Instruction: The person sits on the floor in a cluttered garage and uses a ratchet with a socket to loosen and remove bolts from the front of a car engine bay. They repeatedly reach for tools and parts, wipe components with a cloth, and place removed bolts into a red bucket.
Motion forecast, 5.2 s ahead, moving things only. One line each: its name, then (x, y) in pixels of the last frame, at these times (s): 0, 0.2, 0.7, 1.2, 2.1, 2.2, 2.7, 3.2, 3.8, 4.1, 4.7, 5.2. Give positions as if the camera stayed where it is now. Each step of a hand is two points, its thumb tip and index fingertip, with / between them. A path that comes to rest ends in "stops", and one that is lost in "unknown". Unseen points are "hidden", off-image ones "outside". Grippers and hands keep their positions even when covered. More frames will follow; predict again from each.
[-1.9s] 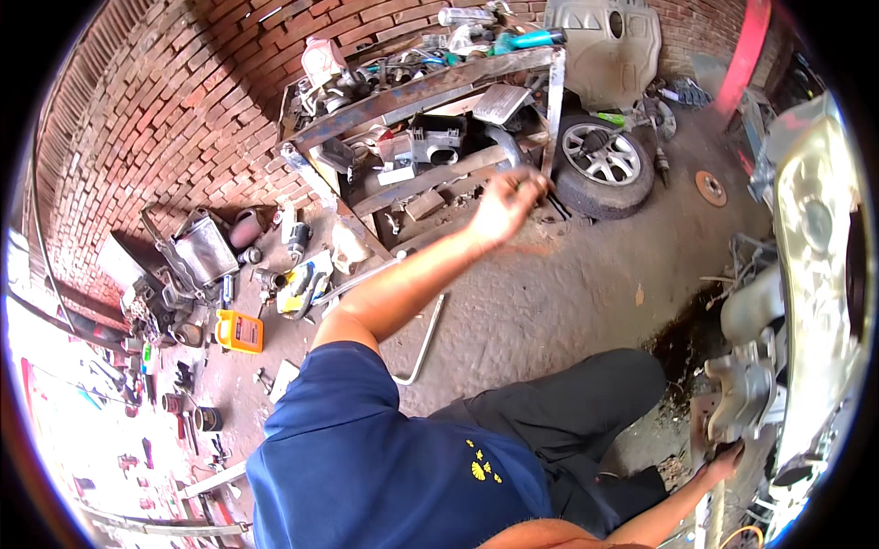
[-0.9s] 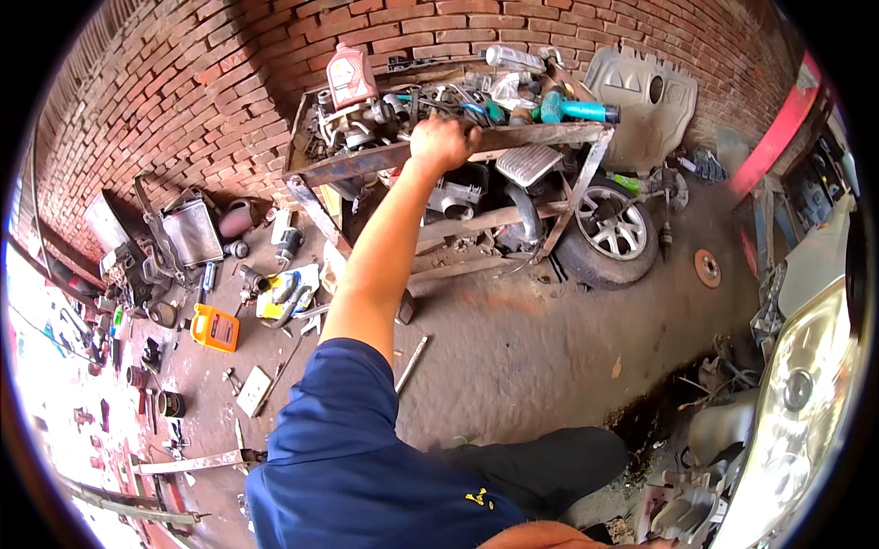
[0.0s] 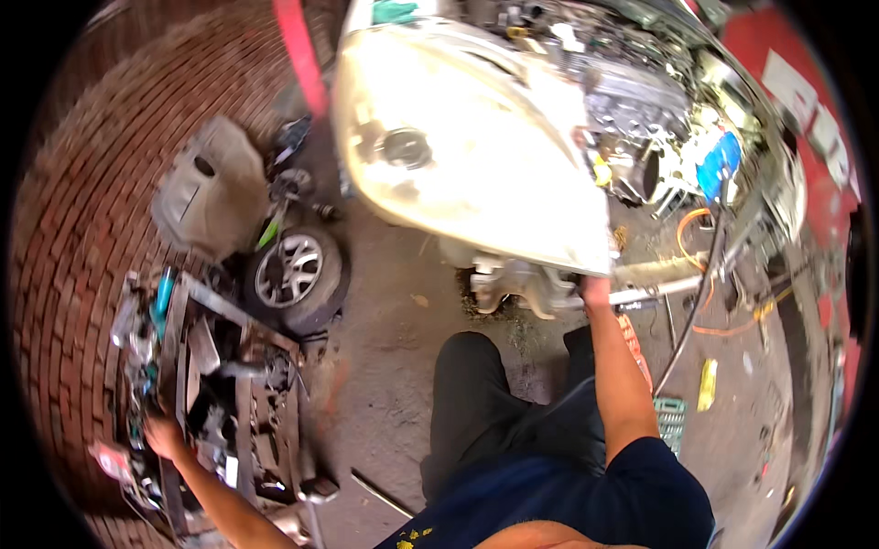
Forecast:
teal-handled socket driver: hidden hidden hidden hidden hidden hidden outside (706, 185) (639, 353) (621, 334) (582, 341) (573, 344)
dirty green cloth: hidden hidden (238, 249) (472, 62) hidden hidden hidden (562, 114) (699, 404) (599, 361) (570, 351) (713, 380)
metal ratchet wrench: hidden hidden hidden hidden hidden hidden outside (711, 238) hidden hidden hidden hidden
small steel socket: hidden hidden hidden hidden hidden hidden hidden (683, 123) (648, 231) (625, 278) (574, 280) (568, 282)
left hand: (160, 402)/(145, 407) (133, 408)/(123, 411) (257, 214)/(251, 209) (466, 36)/(489, 31) (481, 53)/(500, 46) (477, 56)/(498, 48) (478, 51)/(496, 46) (591, 29)/(567, 7) (725, 398)/(742, 381) (624, 356)/(619, 342) (596, 353)/(586, 338) (717, 472)/(747, 391)
right hand: (583, 261)/(583, 252) (574, 253)/(569, 255) (567, 255)/(566, 260) (627, 72)/(632, 66) (587, 24)/(589, 25) (589, 20)/(589, 21) outside (717, 213)/(707, 214) (648, 335)/(640, 339) (623, 354)/(618, 350) (589, 363)/(591, 357) (581, 362)/(583, 359)

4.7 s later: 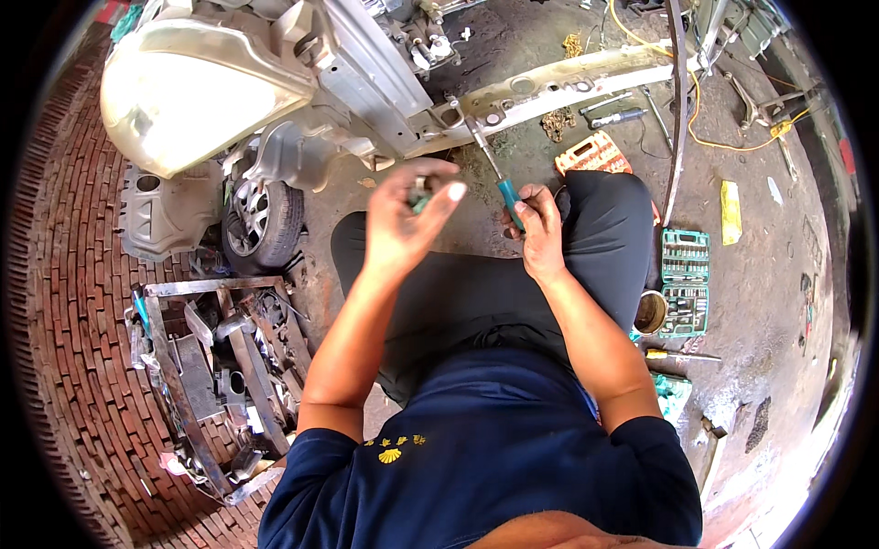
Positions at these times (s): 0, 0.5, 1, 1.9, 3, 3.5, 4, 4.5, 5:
teal-handled socket driver: (499, 178) (493, 185) (495, 190) (507, 188) (508, 98) (466, 46) (466, 51) (480, 151) (485, 176)
dirty green cloth: (419, 198) (116, 267) (30, 261) hidden (440, 224) (451, 218) (445, 224) (458, 174) (461, 145)
metal ratchet wrench: hidden hidden hidden hidden hidden (485, 133) (462, 136) (487, 208) (490, 211)
small steel socket: (456, 107) (455, 112) (467, 140) hidden (491, 42) (435, 13) (428, 8) (445, 112) (447, 113)
left hand: (459, 191)/(448, 173) (170, 518)/(31, 330) (87, 353)/(37, 217) unknown
right hand: (517, 205)/(520, 196) (511, 206)/(514, 200) (510, 208)/(514, 204) (521, 205)/(522, 201) (511, 153)/(515, 128) (484, 66)/(484, 79) (495, 68)/(477, 73) (500, 178)/(498, 183) (491, 209)/(496, 211)

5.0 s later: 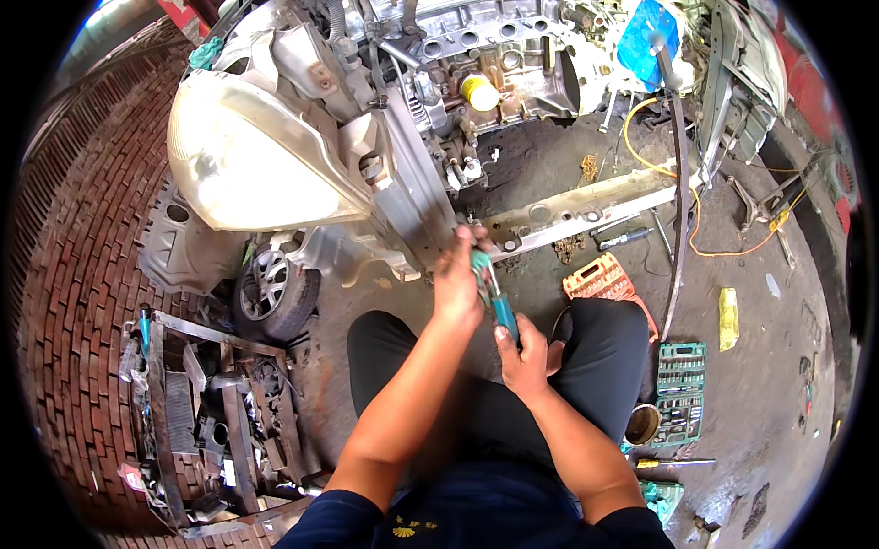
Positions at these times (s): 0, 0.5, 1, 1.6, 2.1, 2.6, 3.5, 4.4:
teal-handled socket driver: (497, 298) (509, 292) (480, 298) (486, 298) (502, 293) (489, 308) (495, 312) (476, 317)
dirty green cloth: (479, 268) (493, 311) (475, 321) (479, 327) (482, 331) (486, 335) (489, 337) (471, 335)
metal ratchet wrench: (498, 330) (501, 334) (504, 337) (542, 318) (531, 312) (529, 321) (541, 314) hidden
small steel socket: (471, 236) hidden hidden hidden hidden hidden (505, 293) (492, 300)
left hand: (466, 230)/(484, 235) (492, 280)/(498, 267) (481, 266)/(489, 277) (495, 277)/(505, 271) (520, 288)/(516, 284) (493, 289)/(502, 286) (502, 299)/(514, 273) (485, 305)/(497, 279)
right hand: (498, 328)/(502, 330) (516, 322)/(516, 333) (494, 344)/(493, 334) (525, 324)/(518, 326) (500, 321)/(512, 314) (538, 305)/(514, 310) (547, 299)/(540, 283) (602, 391)/(601, 390)

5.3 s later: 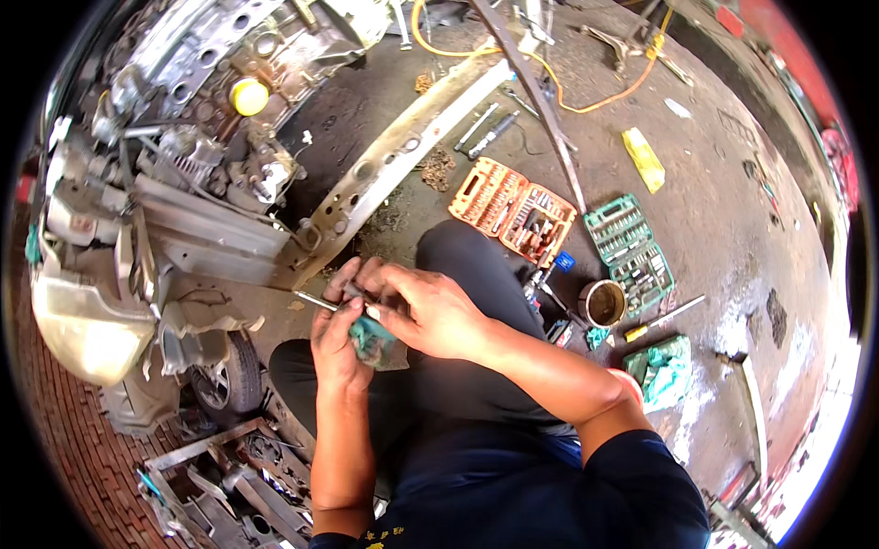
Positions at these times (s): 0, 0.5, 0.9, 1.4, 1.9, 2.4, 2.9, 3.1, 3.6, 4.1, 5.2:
teal-handled socket driver: (352, 317) (372, 315) (338, 258) (352, 217) (352, 221) (365, 281) (361, 300) (361, 300) (368, 284) (381, 268) hidden
dirty green cloth: (368, 343) (374, 340) (346, 280) (362, 233) (363, 239) (370, 301) (368, 324) (365, 322) hidden hidden hidden
small steel socket: (357, 291) (506, 228) (544, 249) hidden hidden hidden hidden hidden hidden hidden hidden
chrome socket: hidden hidden hidden hidden (549, 218) (568, 193) (557, 202) (544, 207) hidden hidden hidden
left hand: (359, 301)/(356, 261) (381, 296)/(373, 249) (334, 240)/(345, 219) (353, 210)/(353, 204) (353, 214)/(357, 206) (369, 266)/(377, 244) (370, 287)/(377, 267) (368, 289)/(375, 271) (380, 290)/(382, 279) (396, 282)/(392, 274) unknown
right hand: (379, 324)/(380, 293) (493, 241)/(496, 231) (529, 250)/(538, 250) (535, 240)/(539, 232) (551, 218)/(549, 210) (579, 199)/(574, 185) (566, 198)/(561, 194) (544, 209)/(544, 207) (532, 247)/(534, 246) (537, 247)/(540, 248) (604, 288)/(610, 306)

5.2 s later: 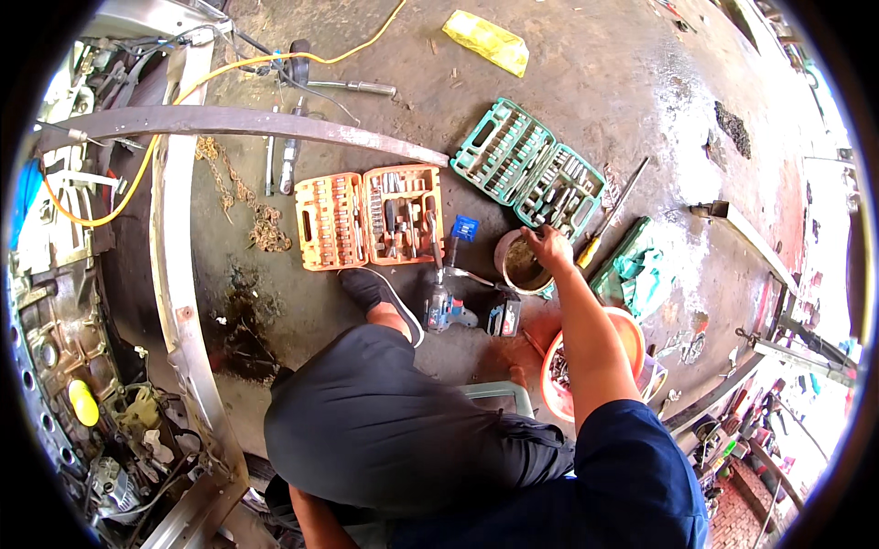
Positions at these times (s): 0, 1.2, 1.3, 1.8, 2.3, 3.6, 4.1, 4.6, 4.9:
teal-handled socket driver: hidden hidden hidden hidden hidden outside outside (311, 535) (283, 514)
dirty green cloth: hidden hidden hidden hidden hidden outside outside (328, 544) (303, 525)
long chrome socket: hidden hidden hidden hidden hidden outside (264, 530) (240, 506) (226, 486)
right hand: (525, 229)/(544, 238) (544, 270)/(556, 270) (551, 262)/(566, 255) (556, 189)/(570, 182) (598, 188)/(599, 193) outside (273, 533)/(267, 531) (247, 512)/(251, 502) (203, 493)/(182, 458)

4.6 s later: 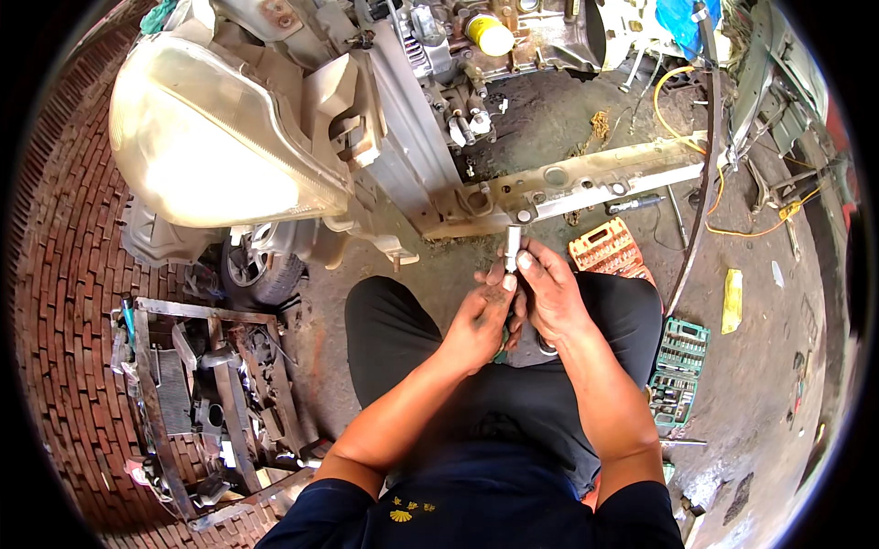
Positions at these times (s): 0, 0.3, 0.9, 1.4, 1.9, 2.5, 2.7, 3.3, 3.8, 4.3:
teal-handled socket driver: (504, 329) (516, 293) (514, 210) (520, 182) (512, 175) (513, 171) (517, 175) (522, 174) (530, 174) (496, 171)
dirty green cloth: (500, 351) (509, 318) (509, 250) (511, 212) (508, 202) (506, 214) (506, 215) (508, 197) (520, 193) (481, 231)
long chrome socket: (514, 243) (540, 229) (491, 150) (496, 131) (485, 128) (485, 124) (483, 124) (493, 127) (498, 127) (468, 129)
chrome socket: hidden (526, 213) hidden hidden hidden hidden hidden (470, 128) (482, 138) (448, 194)
left hand: (511, 276)/(520, 311) (523, 260)/(522, 295) (512, 181)/(530, 201) (519, 153)/(533, 178) (509, 149)/(522, 171) (510, 148)/(526, 163) (516, 154)/(526, 164) (481, 143)/(507, 156) (475, 151)/(500, 162) (462, 194)/(474, 188)
right hand: (523, 254)/(503, 253) (568, 209)/(552, 179) (524, 239)/(519, 225) (522, 202)/(528, 216) (523, 184)/(517, 201) (508, 181)/(511, 181) (509, 186)/(524, 169) (534, 199)/(530, 188) (547, 195)/(540, 181) (515, 187)/(502, 183)

